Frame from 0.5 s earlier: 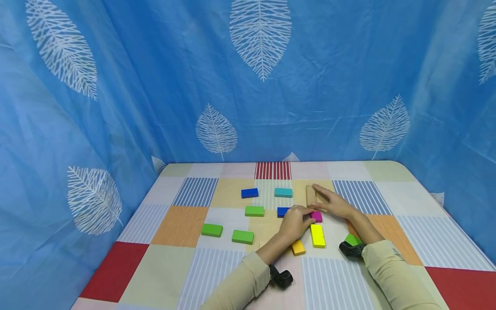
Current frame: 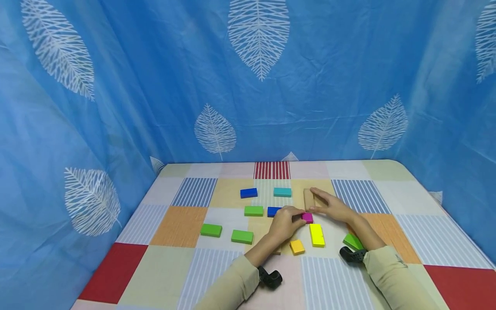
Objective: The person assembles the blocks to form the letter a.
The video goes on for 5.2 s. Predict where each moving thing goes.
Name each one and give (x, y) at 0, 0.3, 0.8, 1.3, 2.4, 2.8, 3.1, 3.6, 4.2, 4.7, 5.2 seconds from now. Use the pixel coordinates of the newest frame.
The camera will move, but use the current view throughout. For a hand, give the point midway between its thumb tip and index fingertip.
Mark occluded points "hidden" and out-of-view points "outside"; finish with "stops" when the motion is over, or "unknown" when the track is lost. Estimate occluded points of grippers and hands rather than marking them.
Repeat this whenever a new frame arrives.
left hand: (308, 216) (308, 217) (308, 214) (306, 217) (307, 219) (308, 219) (307, 217) (320, 233) (320, 236) (318, 241) (313, 239)

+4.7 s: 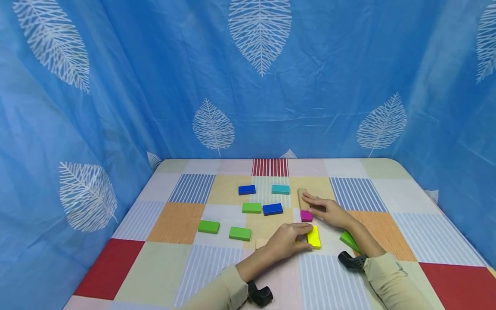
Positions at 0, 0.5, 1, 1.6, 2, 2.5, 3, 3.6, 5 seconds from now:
left hand: (316, 238) (311, 236) (307, 230) stops

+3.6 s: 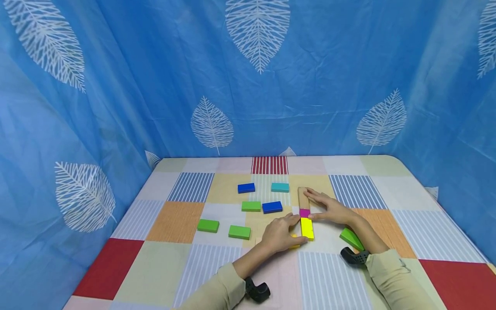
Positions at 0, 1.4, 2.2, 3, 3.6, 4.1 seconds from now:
left hand: (307, 228) (306, 228) (307, 229) (303, 211) (308, 225) (307, 224)

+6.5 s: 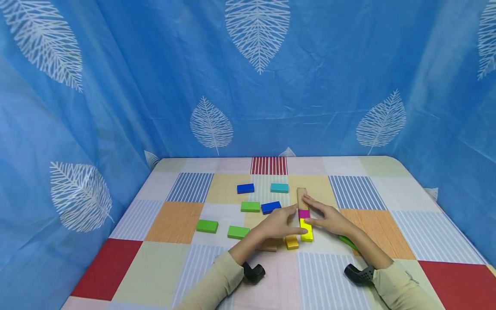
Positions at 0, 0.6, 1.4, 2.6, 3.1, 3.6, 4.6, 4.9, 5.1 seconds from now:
left hand: (305, 215) (282, 180) (284, 185) (289, 187) (289, 187) (280, 179) (246, 189) stops

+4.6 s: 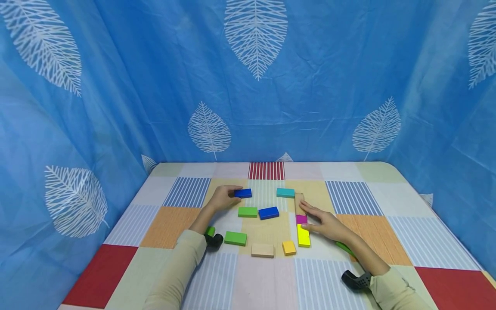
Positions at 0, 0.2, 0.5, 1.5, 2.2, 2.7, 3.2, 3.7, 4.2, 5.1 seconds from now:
dark blue block: (243, 193) (244, 194) (244, 195) (265, 189) (268, 193) stops
left hand: (243, 194) (243, 194) (243, 195) (265, 190) (267, 193) stops

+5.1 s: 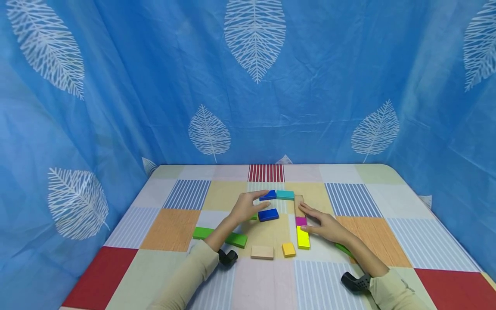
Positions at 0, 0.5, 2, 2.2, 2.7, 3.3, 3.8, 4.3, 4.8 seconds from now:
dark blue block: (268, 214) (269, 214) (285, 220) stops
left hand: (271, 198) (273, 212) (289, 221) (290, 222) unknown

